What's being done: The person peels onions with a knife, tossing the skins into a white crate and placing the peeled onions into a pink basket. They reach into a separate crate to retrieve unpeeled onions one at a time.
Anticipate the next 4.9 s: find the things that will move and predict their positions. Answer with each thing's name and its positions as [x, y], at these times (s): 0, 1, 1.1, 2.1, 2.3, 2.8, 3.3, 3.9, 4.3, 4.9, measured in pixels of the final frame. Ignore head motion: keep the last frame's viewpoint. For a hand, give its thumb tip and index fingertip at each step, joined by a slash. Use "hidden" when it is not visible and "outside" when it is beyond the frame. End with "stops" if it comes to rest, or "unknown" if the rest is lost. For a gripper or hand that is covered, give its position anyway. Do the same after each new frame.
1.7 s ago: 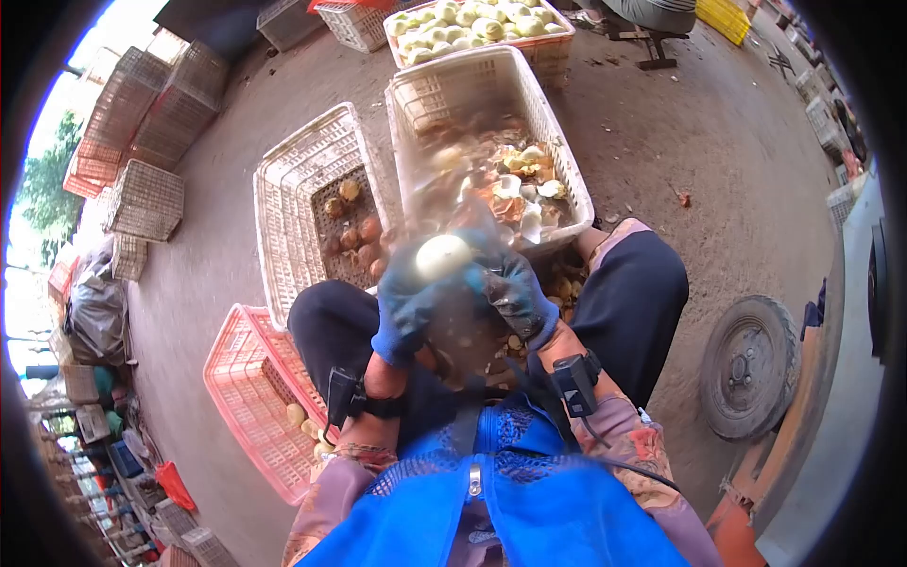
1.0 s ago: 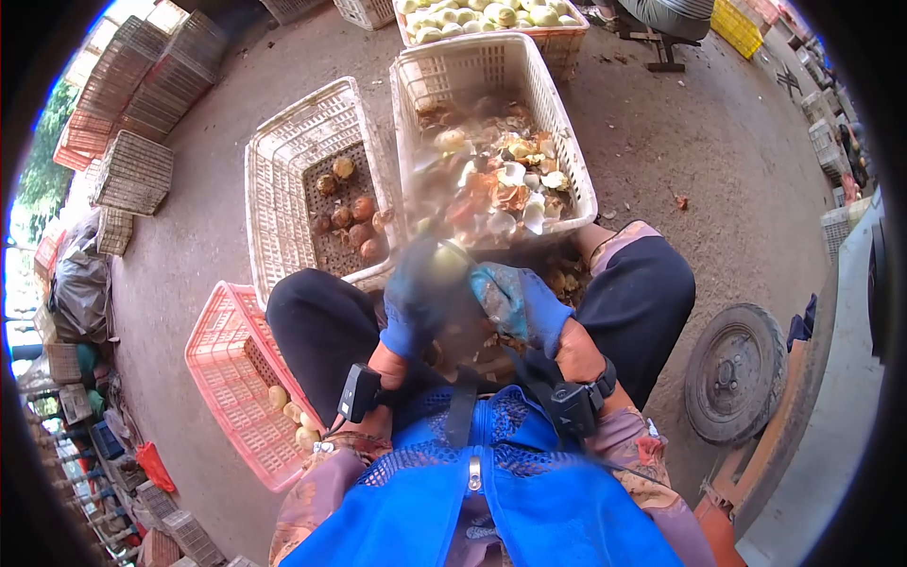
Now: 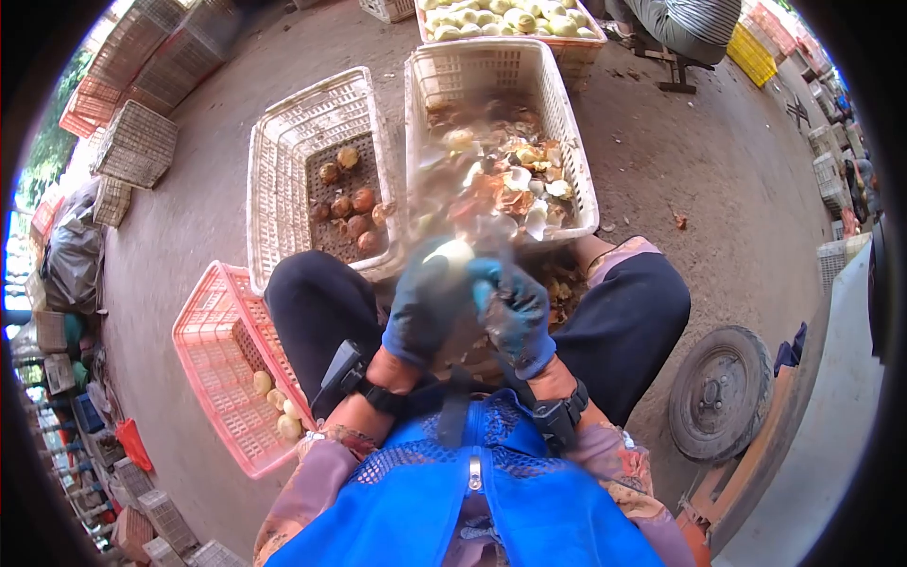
pale peeled onion: [449, 259] [450, 261] [452, 263] [462, 279] [463, 283] [474, 288] [473, 293] [482, 304] [472, 286] [478, 297]
small curved knife: [505, 255] [481, 281] [474, 282] [479, 284] [482, 292] [500, 256] [536, 252] [509, 263] [493, 270] hidden
left hand: [467, 279]/[463, 248] [447, 292]/[456, 270] [456, 298]/[462, 276] [448, 285]/[467, 269] [448, 295]/[463, 273] [484, 311]/[479, 271] [476, 308]/[481, 274] [484, 322]/[490, 286] [480, 311]/[482, 279] [477, 303]/[484, 276]
right hand: [474, 288]/[475, 258] [509, 292]/[497, 262] [504, 296]/[490, 263] [508, 306]/[498, 274] [513, 304]/[500, 277] [510, 285]/[506, 259] [508, 284]/[497, 265] [516, 290]/[512, 270] [509, 297]/[502, 286] [509, 296]/[506, 280]

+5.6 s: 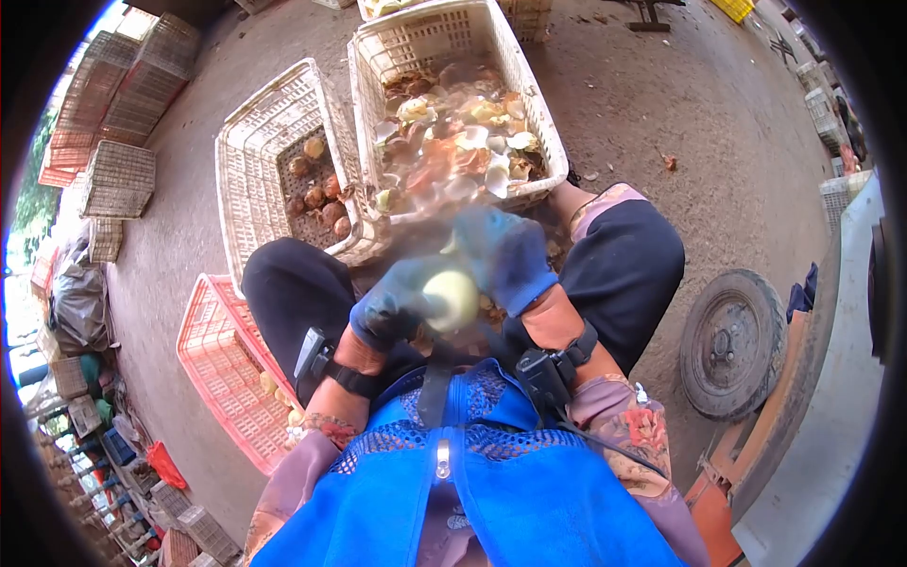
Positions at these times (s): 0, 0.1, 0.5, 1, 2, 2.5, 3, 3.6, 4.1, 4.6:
pale peeled onion: [451, 298] [457, 304] [418, 254] [411, 255] [422, 260] [427, 265] [426, 255] [428, 254] [413, 248] [423, 255]
small curved knife: hidden hidden [499, 215] [448, 233] [495, 207] [476, 192] [444, 271] [484, 220] [448, 239] [443, 271]
left hand: [442, 308]/[465, 278] [453, 318]/[473, 275] [423, 278]/[417, 229] [427, 275]/[418, 236] [436, 287]/[414, 235] [438, 295]/[424, 237] [433, 277]/[411, 233] [440, 277]/[410, 239] [399, 269]/[414, 243] [419, 280]/[428, 249]
right hand: [462, 233]/[471, 230] [477, 217]/[483, 208] [483, 249]/[473, 237] [462, 263]/[454, 229] [479, 243]/[470, 228] [484, 244]/[477, 215] [474, 274]/[457, 239] [492, 252]/[489, 234] [474, 264]/[468, 236] [471, 270]/[462, 251]

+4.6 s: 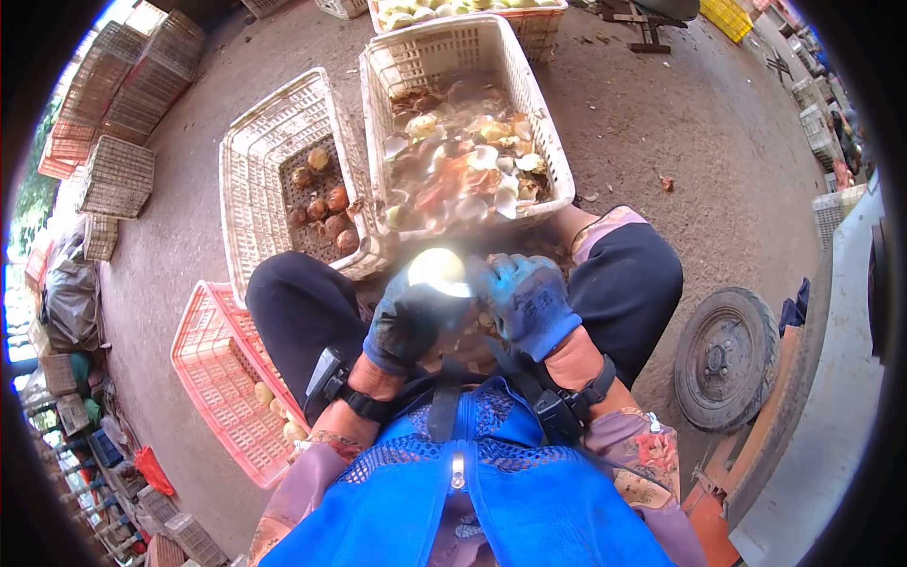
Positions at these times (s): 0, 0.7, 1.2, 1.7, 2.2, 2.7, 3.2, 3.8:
pale peeled onion: [437, 272] [439, 273] [445, 276] [432, 273] [427, 280] [444, 280] [454, 289] [443, 308]
small curved knife: [458, 289] [474, 262] [504, 235] [482, 251] [460, 295] [512, 218] [524, 253] [476, 317]
left hand: [433, 297]/[441, 267] [417, 288]/[443, 265] [434, 292]/[451, 265] [452, 302]/[451, 272] [453, 309]/[455, 291] [457, 304]/[457, 274] [465, 318]/[443, 252] [456, 328]/[433, 286]
right hand: [485, 289]/[477, 270] [493, 285]/[485, 256] [484, 266]/[474, 255] [492, 272]/[496, 240] [476, 287]/[471, 272] [500, 249]/[487, 235] [476, 307]/[475, 257] [491, 319]/[473, 293]

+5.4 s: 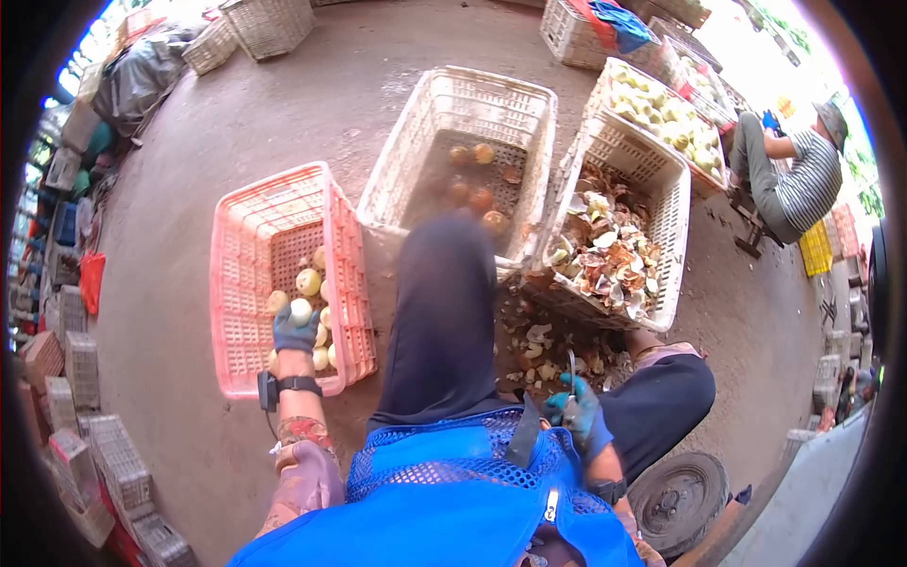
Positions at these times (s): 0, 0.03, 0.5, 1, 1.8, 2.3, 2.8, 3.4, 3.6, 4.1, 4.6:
brown-skinned onion: [495, 223] [495, 223] [495, 223] [501, 206] [519, 156] [608, 270] [601, 294] [597, 301] [602, 302] [604, 296] [637, 284]
small curved knife: [572, 374] [567, 378] [629, 323] [615, 326] [613, 288] [612, 301] [608, 323] [603, 323] [602, 321] [632, 305] hidden
left hand: [291, 303]/[296, 297] [283, 307]/[292, 304] [443, 166]/[444, 160] [494, 229]/[500, 221] [518, 146]/[527, 150] [602, 235]/[612, 246] [596, 253]/[604, 265] [595, 264]/[601, 275] [600, 264]/[608, 272] [602, 259]/[609, 274] [639, 265]/[637, 269]
right hand: [557, 395]/[559, 380] [555, 399]/[555, 386] [612, 349]/[615, 336] [602, 345]/[605, 335] [613, 313]/[607, 294] [620, 338]/[630, 305] [614, 347]/[624, 343] [610, 345]/[616, 338] [609, 344]/[615, 332] [632, 323]/[635, 314] [631, 296]/[628, 291]

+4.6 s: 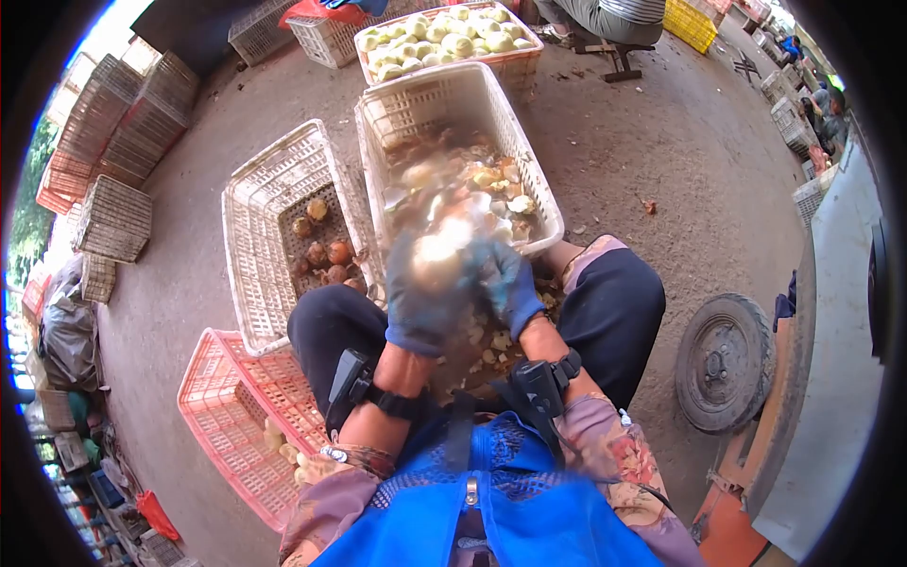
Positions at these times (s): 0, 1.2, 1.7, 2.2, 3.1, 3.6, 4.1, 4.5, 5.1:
brown-skinned onion: [437, 258] [429, 251] [408, 271] [411, 272] [422, 282] [418, 261] [412, 257] stops
small curved knife: hidden hidden [436, 292] hidden hidden hidden [442, 273] hidden hidden
left hand: [424, 239]/[439, 235] [421, 259]/[426, 238] [384, 259]/[405, 254] [382, 255]/[405, 248] [423, 265]/[407, 256] [412, 255]/[409, 245] [419, 254]/[413, 245] [407, 249]/[406, 244] [400, 251]/[407, 242]
right hand: [466, 257]/[467, 249] [453, 268]/[451, 243] [449, 309]/[440, 287] [440, 317]/[442, 302] [445, 302]/[447, 292] [446, 276]/[453, 274] [454, 292]/[449, 279] [455, 286]/[453, 280] [452, 271]/[451, 263]

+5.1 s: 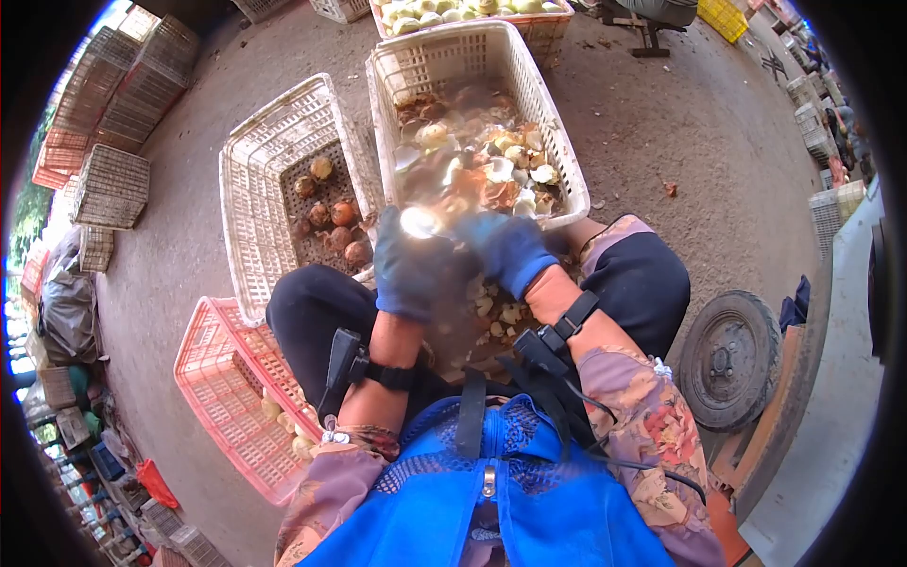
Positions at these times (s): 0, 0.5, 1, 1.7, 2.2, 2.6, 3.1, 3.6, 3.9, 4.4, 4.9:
brown-skinned onion: [422, 225] [406, 215] [435, 229] [452, 229] [453, 234] [446, 232] [454, 247] [461, 250] [457, 249] [444, 237] [467, 257]
small curved knife: hidden hidden hidden [502, 200] [522, 181] [476, 245] [476, 250] [492, 258] [487, 260] [506, 247] [492, 255]
left hand: [414, 221]/[421, 210] [395, 215]/[403, 201] [443, 234]/[434, 212] [463, 245]/[461, 224] [453, 256]/[458, 219] [450, 253]/[436, 217] [473, 273]/[452, 226] [472, 273]/[452, 234] [467, 269]/[451, 238] [448, 260]/[435, 227] [485, 293]/[462, 241]
right hand: [469, 243]/[469, 235] [472, 222]/[474, 216] [453, 233]/[466, 222] [491, 232]/[485, 225] [508, 215]/[507, 204] [486, 262]/[484, 250] [483, 265]/[474, 257] [487, 281]/[491, 292] [491, 285]/[496, 284] [502, 285]/[505, 269] [487, 254]/[487, 271]

